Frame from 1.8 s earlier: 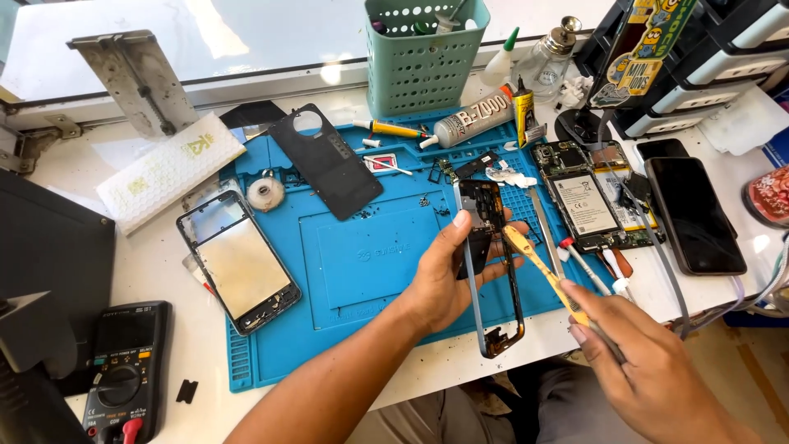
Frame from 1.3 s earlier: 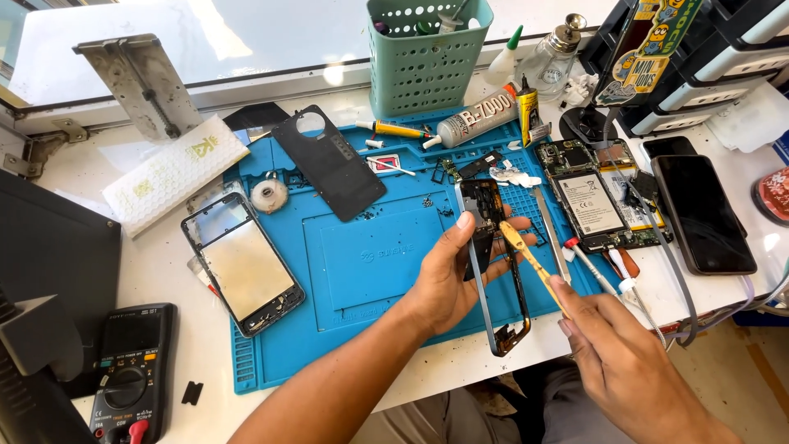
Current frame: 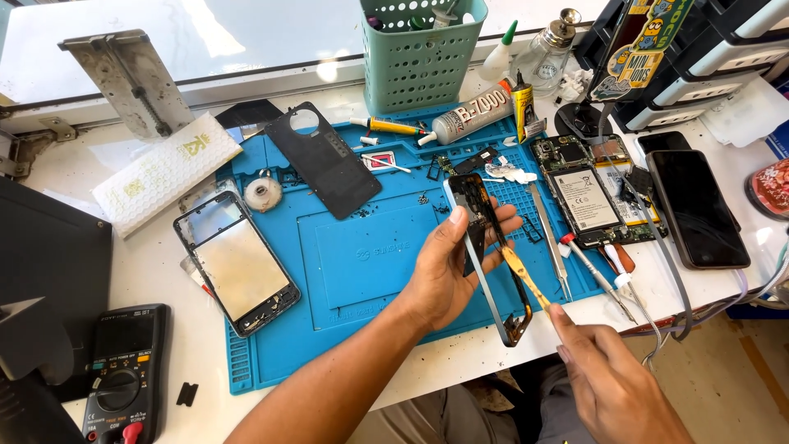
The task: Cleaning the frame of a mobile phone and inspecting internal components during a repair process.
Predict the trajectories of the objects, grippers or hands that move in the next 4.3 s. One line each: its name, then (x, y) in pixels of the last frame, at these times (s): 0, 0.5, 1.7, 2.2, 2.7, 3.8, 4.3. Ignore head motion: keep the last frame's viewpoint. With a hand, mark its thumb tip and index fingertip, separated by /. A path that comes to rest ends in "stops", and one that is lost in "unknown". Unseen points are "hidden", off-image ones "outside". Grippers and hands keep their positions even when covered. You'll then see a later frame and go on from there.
black phone frame: (488, 257) (493, 260) (503, 274) (497, 270) (493, 264) (482, 256) (500, 277)
yellow toothbrush: (539, 296) (541, 287) (540, 282) (536, 287) (540, 303) (540, 310) (536, 263)
left hand: (460, 211)/(501, 204) (461, 212)/(510, 211) (476, 224)/(522, 226) (472, 220)/(515, 222) (468, 216)/(511, 217) (452, 209)/(496, 200) (483, 229)/(529, 230)
right hand: (568, 357)/(555, 310) (559, 345)/(557, 295) (556, 337)/(556, 287) (556, 343)/(553, 292) (558, 356)/(557, 311) (561, 368)/(558, 323) (549, 322)/(552, 272)

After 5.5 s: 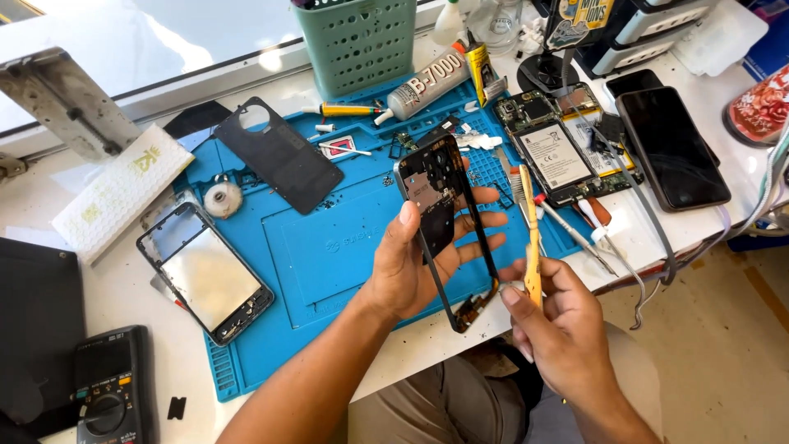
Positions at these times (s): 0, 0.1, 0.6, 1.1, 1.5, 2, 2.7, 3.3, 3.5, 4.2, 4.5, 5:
black phone frame: (446, 231) (450, 235) (458, 224) (463, 227) (460, 222) (455, 218) (435, 199) (456, 199) (443, 195) (440, 197) (433, 193) (433, 194)
yellow toothbrush: (533, 237) (533, 233) (549, 236) (513, 230) (505, 235) (505, 252) (500, 273) (498, 305) (483, 331) (509, 305) (497, 305) (493, 304)
left hand: (410, 207)/(472, 174) (411, 207)/(477, 175) (435, 214)/(506, 211) (430, 218)/(502, 213) (429, 221)/(495, 205) (433, 233)/(493, 198) (407, 237)/(467, 185) (421, 262)/(475, 190) (414, 257)/(464, 187) (413, 255)/(465, 190) (404, 247)/(459, 185) (406, 250)/(458, 185)
right hand: (507, 291)/(513, 270) (503, 289)/(514, 273) (510, 283)/(525, 265) (523, 282)/(526, 242) (512, 287)/(519, 246) (515, 305)/(518, 264) (514, 329)/(515, 282) (528, 357)/(518, 307) (520, 383)/(511, 332) (535, 362)/(523, 309) (530, 358)/(513, 307) (518, 357)/(510, 308)

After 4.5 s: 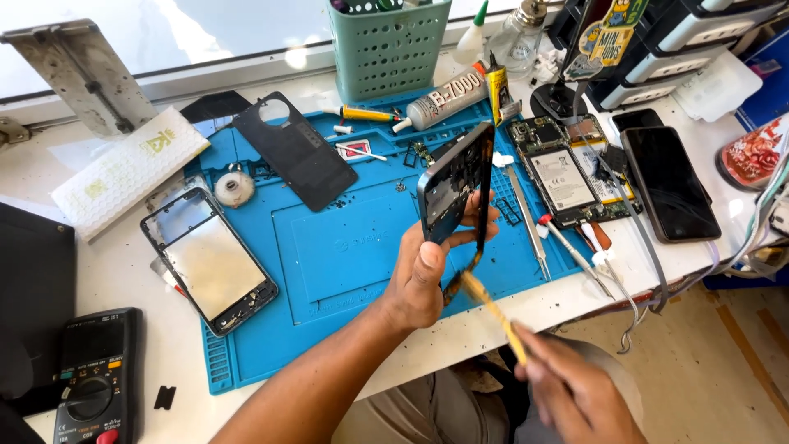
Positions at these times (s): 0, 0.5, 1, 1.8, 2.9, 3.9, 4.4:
black phone frame: (457, 201) (459, 201) (450, 201) (465, 207) (477, 244) (448, 235) (435, 223)
yellow toothbrush: (501, 317) (497, 316) (483, 341) (494, 333) (477, 326) (461, 337) (458, 330)
left hand: (430, 250)/(479, 196) (432, 253)/(479, 196) (427, 255)/(473, 193) (437, 262)/(482, 198) (459, 322)/(485, 219) (444, 314)/(463, 209) (436, 296)/(445, 192)
right hand: (531, 372)/(516, 321) (520, 369)/(514, 320) (515, 390)/(504, 343) (525, 380)/(512, 331) (480, 387)/(486, 330) (463, 401)/(467, 343) (463, 395)/(466, 338)

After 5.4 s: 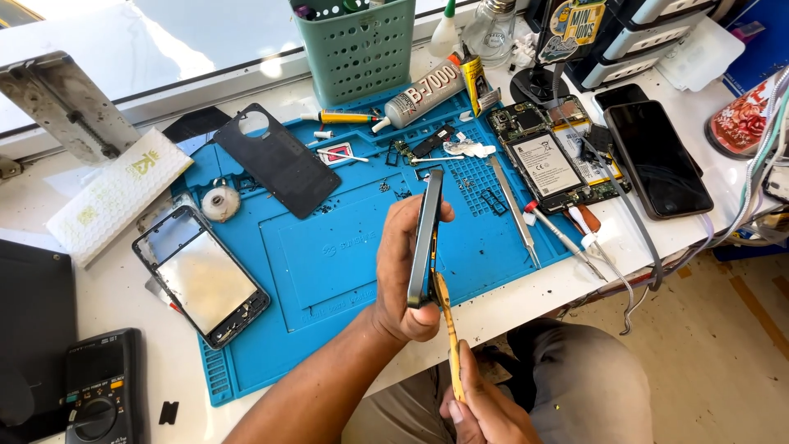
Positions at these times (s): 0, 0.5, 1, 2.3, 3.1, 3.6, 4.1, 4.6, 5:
black phone frame: (425, 239) (424, 235) (424, 240) (409, 226) (406, 228) (401, 219) (409, 202) (419, 203) (434, 213)
yellow toothbrush: (451, 335) (455, 302) (457, 334) (452, 335) (450, 337) (457, 319) (489, 325) (506, 299) (483, 304)
left hand: (421, 317)/(434, 206) (420, 314)/(438, 207) (430, 322)/(442, 211) (411, 299)/(416, 198) (407, 297)/(415, 203) (400, 286)/(414, 193) (387, 262)/(436, 188) (400, 267)/(445, 191) (413, 282)/(449, 198)
right hand: (461, 399)/(459, 341) (453, 366)/(463, 309) (469, 396)/(468, 339) (463, 398)/(465, 338) (462, 402)/(465, 343) (469, 378)/(470, 324) (505, 374)/(507, 327) (515, 352)/(519, 304) (499, 359)/(499, 307)

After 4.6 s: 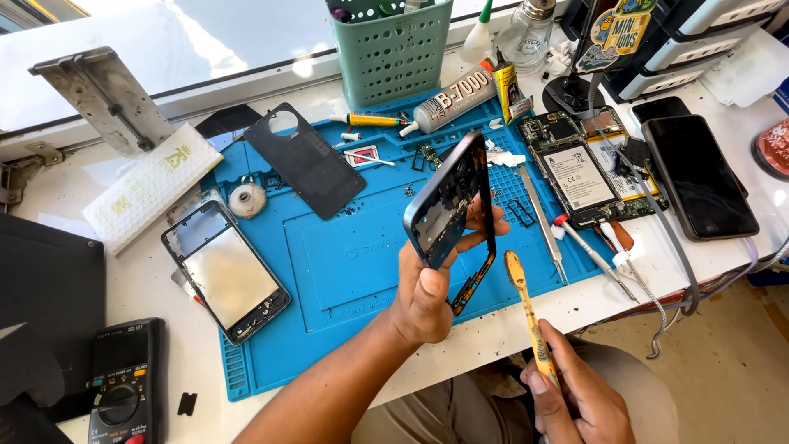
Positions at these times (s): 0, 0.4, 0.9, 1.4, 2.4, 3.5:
black phone frame: (454, 215) (468, 225) (459, 225) (466, 229) (470, 223) (465, 219)
yellow toothbrush: (531, 316) (508, 319) (495, 348) (500, 328) (520, 314) (524, 312)
left hand: (432, 279)/(479, 203) (446, 295)/(483, 210) (442, 303)/(476, 204) (440, 301)/(485, 216) (439, 281)/(485, 214) (437, 279)/(484, 210)
right hand: (540, 372)/(545, 322) (522, 378)/(524, 323) (517, 406)/(512, 351) (512, 388)/(516, 335) (537, 366)/(537, 319) (546, 371)/(539, 320)

